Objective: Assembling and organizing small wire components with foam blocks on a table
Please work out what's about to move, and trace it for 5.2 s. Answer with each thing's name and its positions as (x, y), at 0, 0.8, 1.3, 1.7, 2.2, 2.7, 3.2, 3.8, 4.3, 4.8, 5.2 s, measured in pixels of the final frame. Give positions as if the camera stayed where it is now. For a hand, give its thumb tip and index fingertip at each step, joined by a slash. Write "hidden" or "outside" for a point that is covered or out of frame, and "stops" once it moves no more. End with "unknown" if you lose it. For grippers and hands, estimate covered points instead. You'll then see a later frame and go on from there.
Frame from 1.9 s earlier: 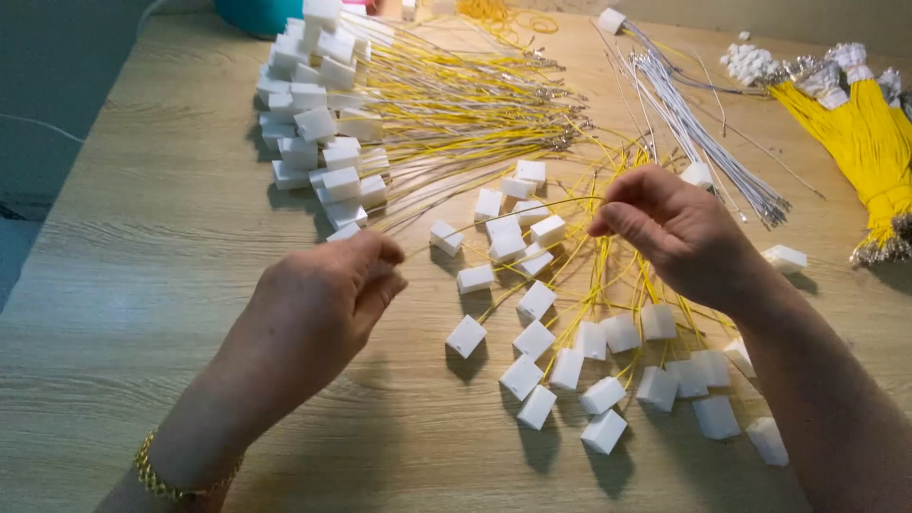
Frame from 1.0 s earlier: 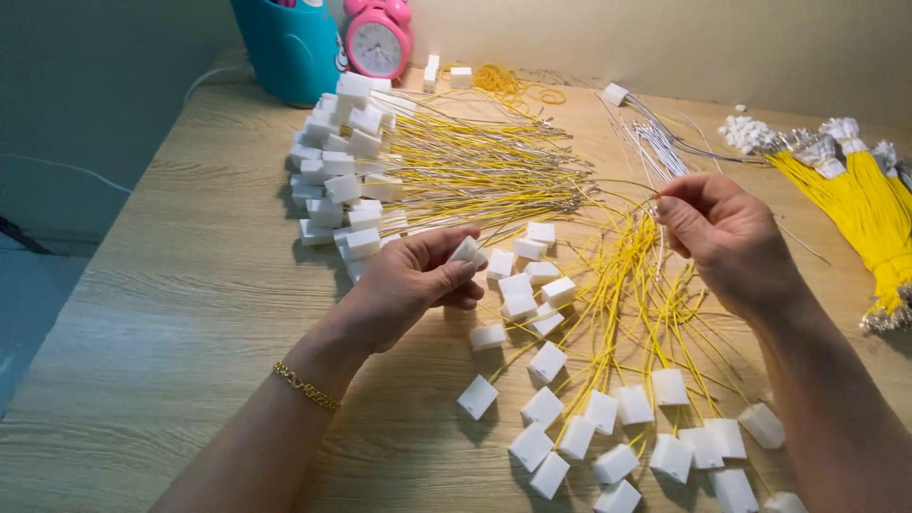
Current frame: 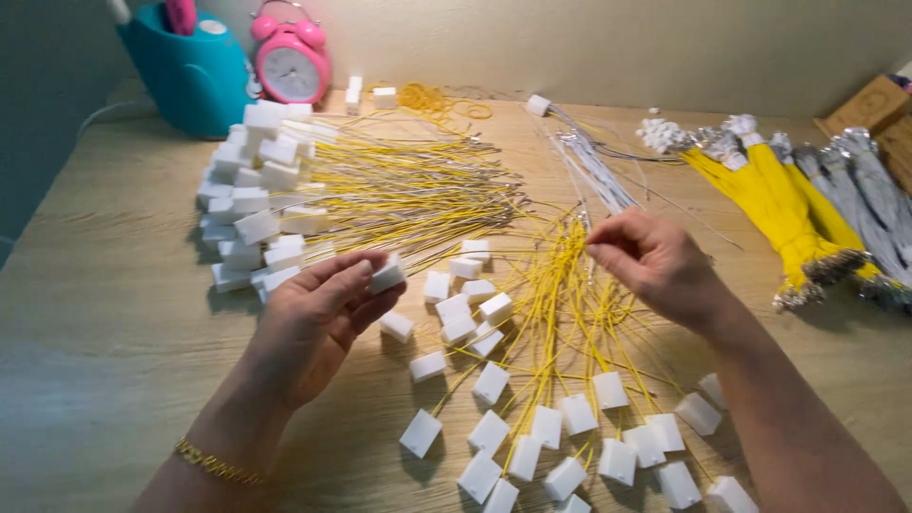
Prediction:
white connector block with yellow wire: (386, 274) (390, 285) (392, 282) (388, 279) (384, 281) (387, 278) (390, 283) (396, 289) (407, 295) (409, 299) (399, 289)
thin gray wire with metal tips: hidden hidden (525, 166) (439, 255) (431, 266) (431, 266) (430, 270) (429, 271) (425, 281) (427, 285) (426, 276)
left hand: (365, 270)/(381, 258) (380, 289)/(388, 267) (383, 285)/(393, 266) (381, 284)/(389, 256) (376, 285)/(387, 257) (374, 283)/(386, 261) (380, 285)/(393, 265) (387, 292)/(399, 267) (398, 299)/(412, 274) (399, 302)/(411, 277) (390, 292)/(403, 267)
right hand: (597, 256)/(589, 253) (539, 151)/(555, 164) (512, 147)/(509, 149) (452, 245)/(446, 248) (447, 259)/(448, 268) (443, 263)/(446, 275) (439, 266)/(440, 277) (438, 269)/(442, 278) (430, 273)/(432, 283) (432, 277)/(436, 290) (433, 279)/(441, 287)

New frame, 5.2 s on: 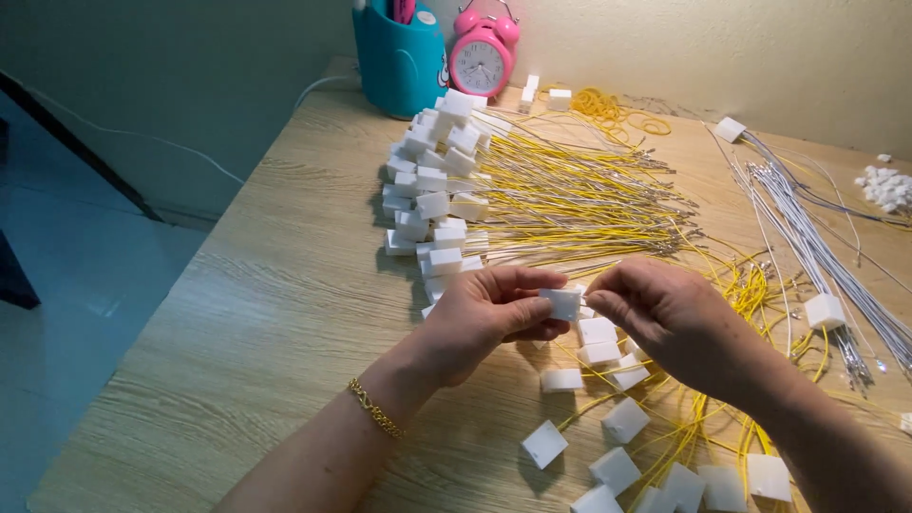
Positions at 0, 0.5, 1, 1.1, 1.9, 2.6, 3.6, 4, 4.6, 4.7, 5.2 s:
white connector block with yellow wire: (560, 304) (560, 299) (455, 174) (455, 169) (451, 182) stops
white connector block with yellow wire: (540, 333) (540, 333) (540, 333) (540, 333) (540, 333) hidden hidden hidden (516, 275) (536, 280) (519, 247)
thin gray wire with metal tips: (584, 296) (594, 296) (502, 178) (499, 173) hidden hidden hidden hidden hidden hidden hidden
left hand: (550, 305)/(564, 282) (549, 303)/(564, 276) (453, 177)/(464, 151) (449, 171)/(458, 150) (516, 240)/(528, 218) (548, 343)/(587, 337) (582, 324)/(608, 312) (555, 304)/(571, 291) (537, 268)/(544, 243) (553, 294)/(556, 250) (496, 240)/(521, 218)
right hand: (593, 302)/(597, 312) (612, 301)/(603, 315) (740, 219)/(715, 230) (713, 199)/(697, 213) (657, 300)/(652, 300) (716, 452)/(718, 451) (714, 439)/(671, 422) (700, 420)/(701, 417) (736, 439)/(696, 414) (731, 396)/(710, 358) (714, 316)/(684, 311)

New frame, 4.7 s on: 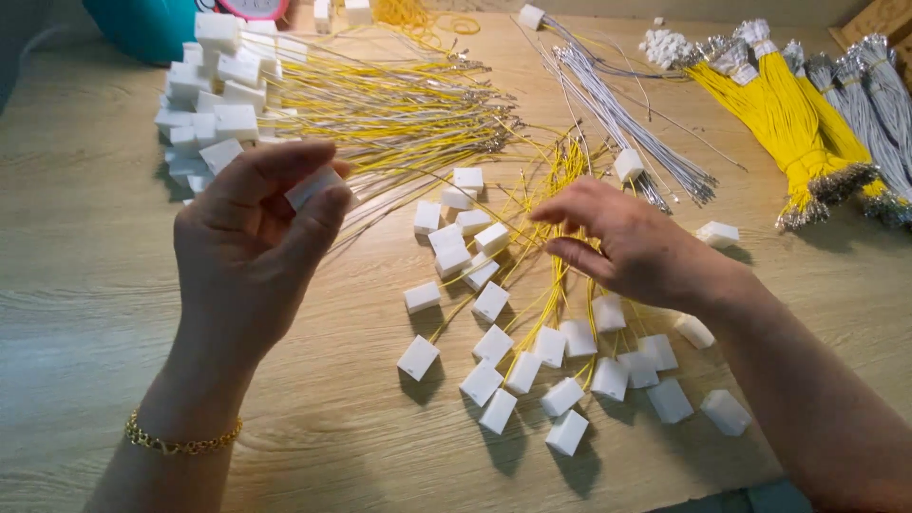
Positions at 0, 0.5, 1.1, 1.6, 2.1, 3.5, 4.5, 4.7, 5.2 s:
white connector block with yellow wire: (316, 190) (303, 163) (359, 205) (375, 217) (379, 221) (371, 212) stops
left hand: (343, 200)/(332, 152) (266, 159)/(299, 131) (344, 209)/(361, 181) (364, 224)/(382, 202) (369, 224)/(387, 204) (363, 214)/(376, 188) (370, 220)/(382, 191) (374, 221)/(385, 190) (370, 215)/(382, 181)
right hand: (552, 250)/(532, 225) (515, 181)/(491, 185) (540, 168)/(539, 182) (563, 80)/(569, 87) (576, 61)/(587, 72) (420, 191)/(435, 198) (404, 202)/(418, 205) (406, 203)/(421, 207) (407, 192)/(418, 198)

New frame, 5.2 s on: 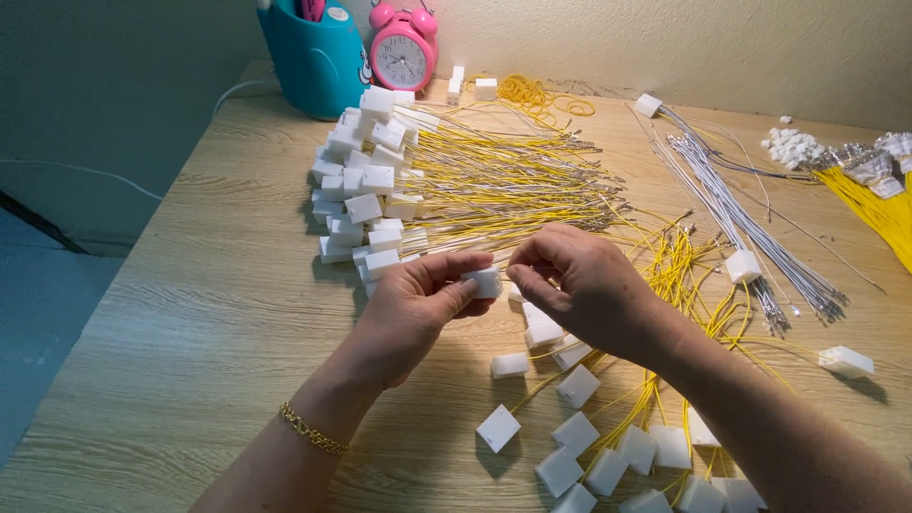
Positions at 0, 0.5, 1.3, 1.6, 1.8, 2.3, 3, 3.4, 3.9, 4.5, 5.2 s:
white connector block with yellow wire: (482, 282) (483, 287) (384, 139) (368, 163) stops
white connector block with yellow wire: (703, 429) (703, 429) (703, 429) (703, 429) (703, 429) (703, 429) (703, 429) (703, 429) (703, 429) (721, 345) (736, 275)
thin gray wire with metal tips: (504, 269) (504, 275) (431, 142) (413, 166) hidden hidden hidden hidden hidden hidden hidden
left hand: (476, 283)/(491, 253) (479, 285)/(494, 256) (371, 151)/(381, 136) (373, 162)/(378, 146) (370, 166)/(361, 132) (527, 338)/(547, 315) (530, 386)/(547, 345) (532, 385)/(549, 344) (532, 382)/(547, 343) (642, 376)/(660, 338) (713, 343)/(691, 257)
right hand: (514, 269)/(524, 276) (509, 273)/(514, 278) (599, 168)/(590, 177) (580, 195)/(577, 191) (607, 196)/(604, 184) (726, 333)/(716, 321) (749, 353)/(739, 348) (708, 380)/(706, 384) (668, 309)/(684, 331) (793, 275)/(787, 285) outside/(895, 252)

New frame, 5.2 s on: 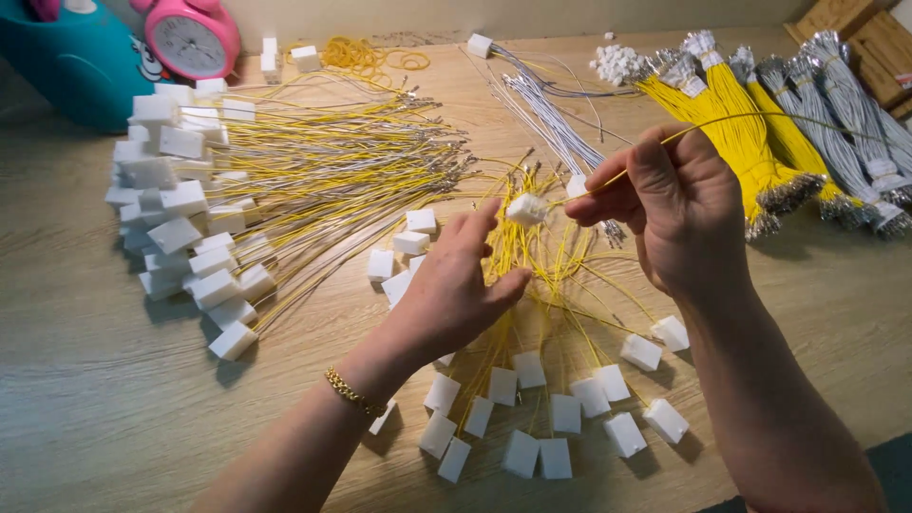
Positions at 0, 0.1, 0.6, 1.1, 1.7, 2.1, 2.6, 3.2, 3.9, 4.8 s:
white connector block with yellow wire: (526, 209) (489, 235) (343, 257) (317, 258) (304, 275) (321, 281) (342, 294) (338, 283) (344, 290) (327, 281)
thin gray wire with metal tips: hidden hidden hidden hidden hidden hidden hidden (482, 145) (363, 294) (356, 253)
left hand: (528, 274)/(503, 197) (509, 270)/(477, 194) (333, 270)/(349, 249) (312, 265)/(310, 237) (289, 286)/(284, 252) (309, 295)/(311, 265) (333, 301)/(337, 275) (307, 287)/(331, 263) (313, 286)/(341, 266) (296, 284)/(313, 257)
right hand: (643, 148)/(631, 160) (616, 140)/(598, 161) (433, 119)/(440, 136) (429, 159)/(427, 161) (458, 203)/(457, 211) (540, 122)/(545, 126) (512, 111)/(531, 121) (494, 153)/(499, 158) (370, 305)/(374, 296) (365, 241)/(378, 254)

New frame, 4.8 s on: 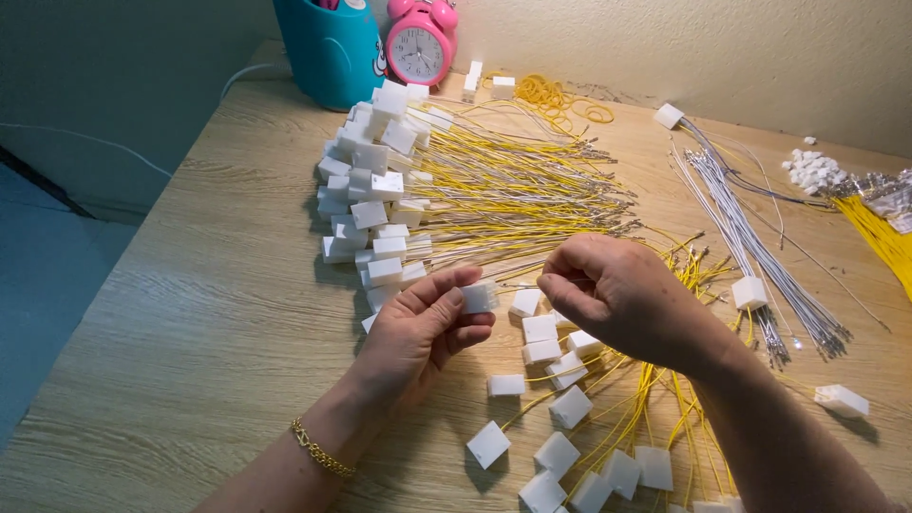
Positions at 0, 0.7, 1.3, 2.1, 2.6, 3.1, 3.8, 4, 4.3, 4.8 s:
white connector block with yellow wire: (477, 296) (478, 299) (482, 299) (480, 296) (484, 303) (484, 302) (488, 305) (486, 301) (464, 272) (375, 177)
thin gray wire with metal tips: (530, 285) (526, 286) (518, 288) (510, 289) (509, 296) (506, 295) (507, 298) (506, 294) (505, 269) (421, 176)
left hand: (456, 292)/(474, 271) (457, 293)/(477, 273) (459, 293)/(479, 275) (460, 290)/(478, 276) (464, 295)/(485, 280) (465, 295)/(483, 281) (472, 296)/(490, 281) (470, 294)/(487, 280) (443, 265)/(463, 246) (358, 170)/(374, 157)
right hand: (544, 277)/(550, 293) (547, 281)/(552, 296) (536, 285)/(533, 290) (527, 282)/(527, 285) (523, 292)/(523, 296) (518, 293)/(523, 298) (514, 297)/(521, 298) (515, 293)/(515, 293) (532, 277)/(529, 291) (614, 179)/(604, 191)

